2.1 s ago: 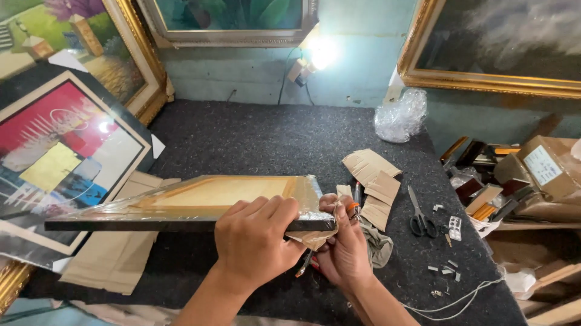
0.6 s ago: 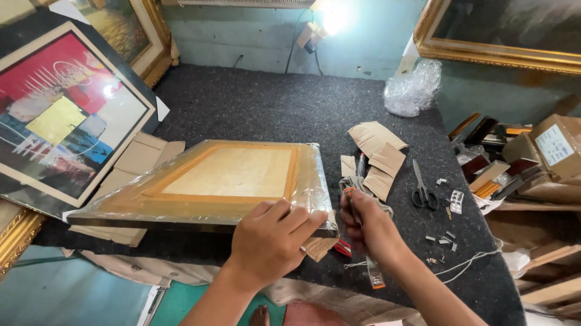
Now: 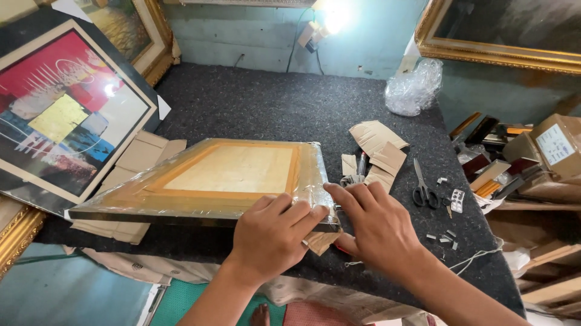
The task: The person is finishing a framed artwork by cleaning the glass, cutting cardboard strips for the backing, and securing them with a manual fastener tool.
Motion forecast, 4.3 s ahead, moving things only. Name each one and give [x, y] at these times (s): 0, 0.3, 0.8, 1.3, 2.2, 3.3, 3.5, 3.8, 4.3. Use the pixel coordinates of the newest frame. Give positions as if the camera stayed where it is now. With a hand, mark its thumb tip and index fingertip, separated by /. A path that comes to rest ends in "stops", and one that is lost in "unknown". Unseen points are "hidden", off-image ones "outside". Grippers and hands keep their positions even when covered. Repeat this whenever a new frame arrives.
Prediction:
orange and metal stapler: [352, 219] [347, 214] [338, 204] [351, 193] hidden [339, 190] [329, 199] [324, 198] hidden
left hand: [307, 214]/[323, 210] [305, 213]/[325, 207] [306, 212]/[325, 207] [306, 213]/[325, 206] [297, 212]/[339, 182] [299, 216]/[324, 208] [303, 213]/[321, 208] [301, 211]/[319, 205] [285, 214]/[328, 183]
right hand: [334, 232]/[329, 186] [336, 227]/[333, 188] [336, 217]/[329, 194] [349, 208]/[346, 188] [334, 222]/[336, 197] [343, 222]/[331, 186] [334, 223]/[321, 188] [324, 221]/[319, 189] [327, 229]/[323, 195]

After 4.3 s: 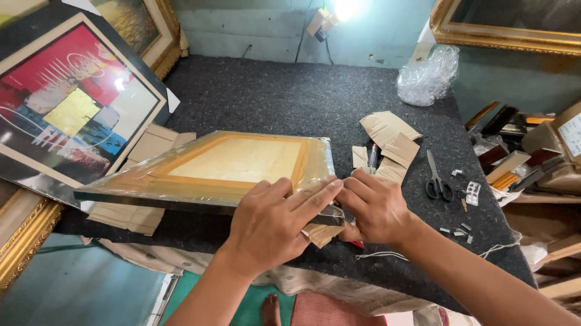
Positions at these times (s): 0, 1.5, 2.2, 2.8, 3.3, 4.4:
plastic-wrapped black picture frame: [234, 168] [191, 109] [236, 56] [204, 77] [184, 152] [195, 184]
orange and metal stapler: hidden [362, 139] [354, 42] [344, 69] [354, 189] [294, 222]
brown cardboard strip: [323, 234] [302, 135] [330, 10] [312, 61] [291, 185] [296, 235]
left hand: [293, 210]/[338, 180] [312, 125]/[302, 119] outside [301, 60]/[306, 40] [284, 192]/[280, 175] [286, 243]/[282, 226]
right hand: [337, 226]/[332, 191] [325, 137]/[320, 121] [338, 35]/outside [313, 77]/[314, 59] [348, 135]/[347, 155] [295, 250]/[287, 211]

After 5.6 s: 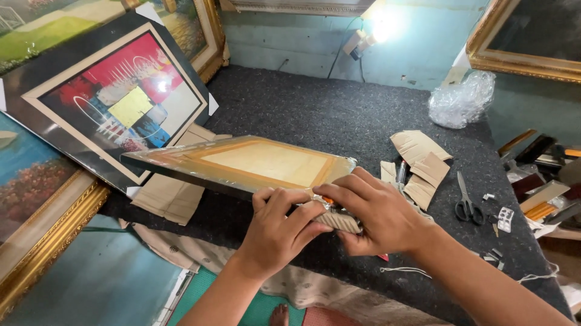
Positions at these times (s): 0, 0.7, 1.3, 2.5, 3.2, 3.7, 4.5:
plastic-wrapped black picture frame: [259, 167] [260, 166] [265, 159] [278, 167] [282, 168] [277, 166] [271, 163]
orange and metal stapler: [329, 201] [333, 212] [389, 202] [376, 220] [384, 183] [365, 201] [357, 205]
brown cardboard strip: [338, 220] [342, 222] [335, 210] [351, 218] [368, 222] [364, 219] [354, 219]
left hand: [328, 228]/[321, 212] [333, 230]/[333, 194] [360, 215]/[327, 204] [366, 218]/[344, 209] [378, 211]/[356, 214] [377, 208]/[351, 212] [374, 224]/[349, 209]
right hand: [335, 229]/[319, 192] [339, 229]/[330, 203] [354, 216]/[353, 206] [369, 187]/[371, 179] [381, 191]/[375, 182] [376, 226]/[357, 188] [364, 218]/[352, 197]

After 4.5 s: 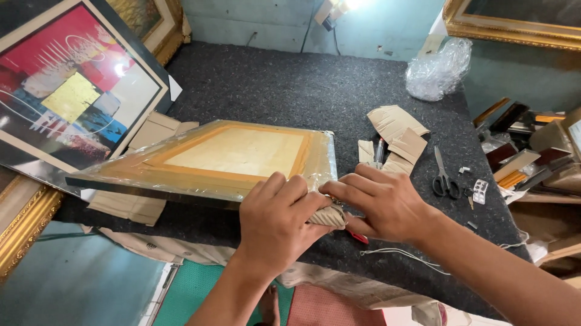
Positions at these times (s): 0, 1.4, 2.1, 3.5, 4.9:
plastic-wrapped black picture frame: [229, 159] [231, 156] [211, 112] [244, 25] [272, 46]
orange and metal stapler: [330, 198] [331, 195] [371, 136] [377, 44] [438, 128]
brown cardboard strip: [327, 216] [323, 210] [342, 131] [329, 92] [356, 108]
brown cardboard strip: [408, 145] [408, 145] [408, 145] hidden [423, 109]
left hand: [349, 219]/[321, 206] [347, 213]/[332, 173] [352, 138]/[338, 110] outside [331, 42]/[317, 3]
right hand: [338, 213]/[325, 189] [336, 210]/[324, 185] [346, 137]/[345, 115] [363, 40]/[380, 24] [420, 126]/[428, 120]

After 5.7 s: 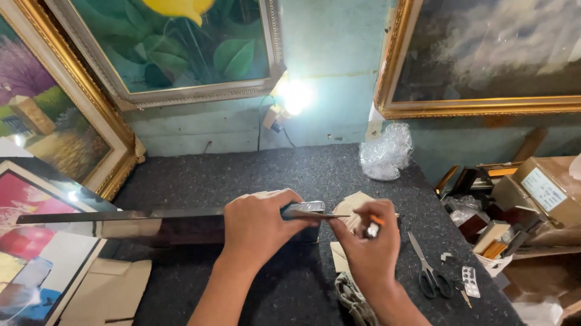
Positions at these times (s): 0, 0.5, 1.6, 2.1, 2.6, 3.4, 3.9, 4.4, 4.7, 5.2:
plastic-wrapped black picture frame: [186, 226] [180, 248] [196, 292] [202, 292] [201, 295] [202, 295] [206, 288] stops
orange and metal stapler: [374, 226] [333, 288] [370, 294] [351, 275] [365, 294] [365, 296] [361, 271] [345, 285] [366, 294] [373, 291]
brown cardboard strip: [325, 216] [329, 243] outside outside outside outside outside outside outside outside
left hand: [319, 223]/[298, 203] [324, 247]/[300, 238] [318, 315]/[324, 304] [317, 320]/[324, 311] [318, 325]/[323, 316] outside/[325, 292] [327, 321]/[329, 304] [321, 321]/[327, 305] [323, 322]/[327, 302] [328, 313]/[338, 276]
right hand: [337, 222]/[354, 219] [323, 282]/[343, 239] [360, 275]/[351, 274] [346, 286]/[338, 275] outside/[321, 293] outside/[328, 300] [360, 271]/[364, 282] [346, 296]/[335, 270] [350, 322]/[329, 280] outside/[339, 292]

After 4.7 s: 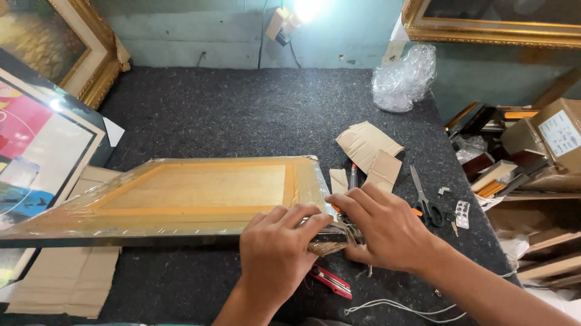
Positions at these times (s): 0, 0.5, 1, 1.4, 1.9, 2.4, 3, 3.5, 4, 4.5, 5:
plastic-wrapped black picture frame: [198, 195] [199, 191] [198, 190] [199, 187] [197, 186] [193, 186] [194, 185] [189, 186] [189, 184] [191, 183] [186, 182]
orange and metal stapler: [368, 215] [378, 212] [370, 207] [366, 182] [332, 206] [325, 206] [327, 210] [348, 181] [327, 204] [327, 208] [341, 196]
brown cardboard strip: [327, 247] [328, 245] [326, 239] [326, 241] [323, 239] [318, 238] [321, 236] [318, 238] [316, 234] [317, 232] [314, 230]
left hand: [321, 236]/[327, 218] [327, 228]/[343, 193] [334, 229]/[338, 191] [322, 225]/[328, 214] [333, 222]/[320, 213] [333, 223]/[313, 219] [337, 231]/[329, 192] [298, 221]/[314, 214] [317, 210]/[313, 212] [333, 223]/[332, 187] [321, 219]/[320, 189]
right hand: [347, 239]/[330, 199] [338, 246]/[340, 210] [333, 236]/[336, 206] [365, 181]/[368, 202] [339, 236]/[316, 193] [330, 240]/[316, 198] [340, 242]/[324, 203] [348, 179]/[347, 200] [335, 230]/[314, 196] [337, 230]/[324, 203] [341, 226]/[324, 194]

